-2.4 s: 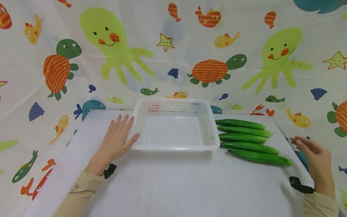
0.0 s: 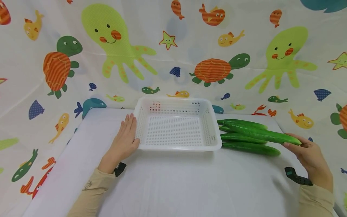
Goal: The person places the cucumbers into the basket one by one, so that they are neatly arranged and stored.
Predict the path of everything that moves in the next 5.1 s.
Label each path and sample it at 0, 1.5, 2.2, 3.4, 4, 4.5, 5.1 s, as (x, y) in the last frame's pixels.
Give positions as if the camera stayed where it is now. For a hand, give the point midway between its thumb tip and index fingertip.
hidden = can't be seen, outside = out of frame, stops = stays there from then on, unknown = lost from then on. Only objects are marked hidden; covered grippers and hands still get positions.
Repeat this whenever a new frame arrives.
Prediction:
green cucumber: (261, 134) (176, 104) (173, 115) (175, 124) stops
right hand: (285, 140) (194, 101) (189, 111) (236, 97) (289, 125) (274, 144) (266, 150)

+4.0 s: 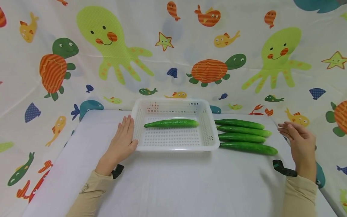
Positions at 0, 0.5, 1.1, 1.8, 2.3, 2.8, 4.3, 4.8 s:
green cucumber: (249, 146) (249, 146) (249, 147) (256, 138) (257, 114) (220, 98) (173, 126) (172, 122)
right hand: (285, 124) (271, 143) (263, 150) (279, 143) (280, 119) (243, 100) (187, 120) (184, 115)

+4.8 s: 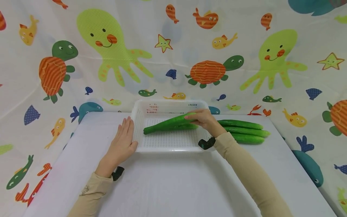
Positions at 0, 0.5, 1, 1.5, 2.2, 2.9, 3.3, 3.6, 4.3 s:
green cucumber: (171, 123) (170, 122) (171, 126) (171, 126) (171, 130) stops
right hand: (183, 116) (182, 117) (183, 122) (185, 118) (224, 103) (264, 123) (256, 135) (252, 140) (254, 140)

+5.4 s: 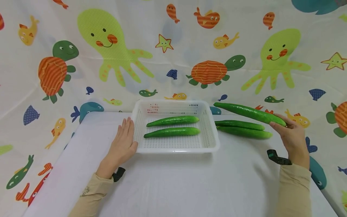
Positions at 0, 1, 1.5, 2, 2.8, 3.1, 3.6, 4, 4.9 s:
green cucumber: (250, 113) (191, 109) (175, 130) (173, 132) (173, 142) stops
right hand: (270, 119) (211, 109) (189, 126) (188, 129) (196, 122) (218, 114) (265, 108) (265, 122) (254, 136)

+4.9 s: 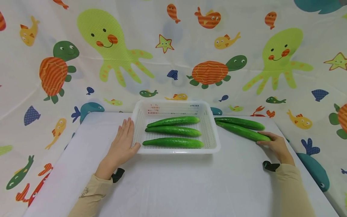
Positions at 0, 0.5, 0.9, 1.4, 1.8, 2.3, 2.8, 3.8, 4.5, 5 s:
green cucumber: (244, 132) (246, 133) (248, 126) (240, 115) (218, 110) (184, 120) (174, 131) (171, 139) stops
right hand: (255, 137) (257, 137) (263, 131) (258, 118) (237, 112) (202, 120) (189, 130) (191, 128) (228, 107) (258, 101)

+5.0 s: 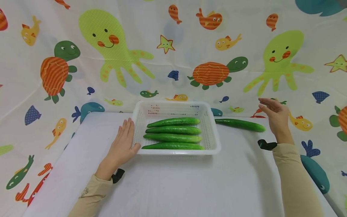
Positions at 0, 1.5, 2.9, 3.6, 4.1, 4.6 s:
green cucumber: (241, 124) (248, 114) (180, 135) (176, 140) (173, 142) (172, 142)
right hand: (258, 103) (261, 117) (199, 133) (193, 140) (190, 144) (188, 144)

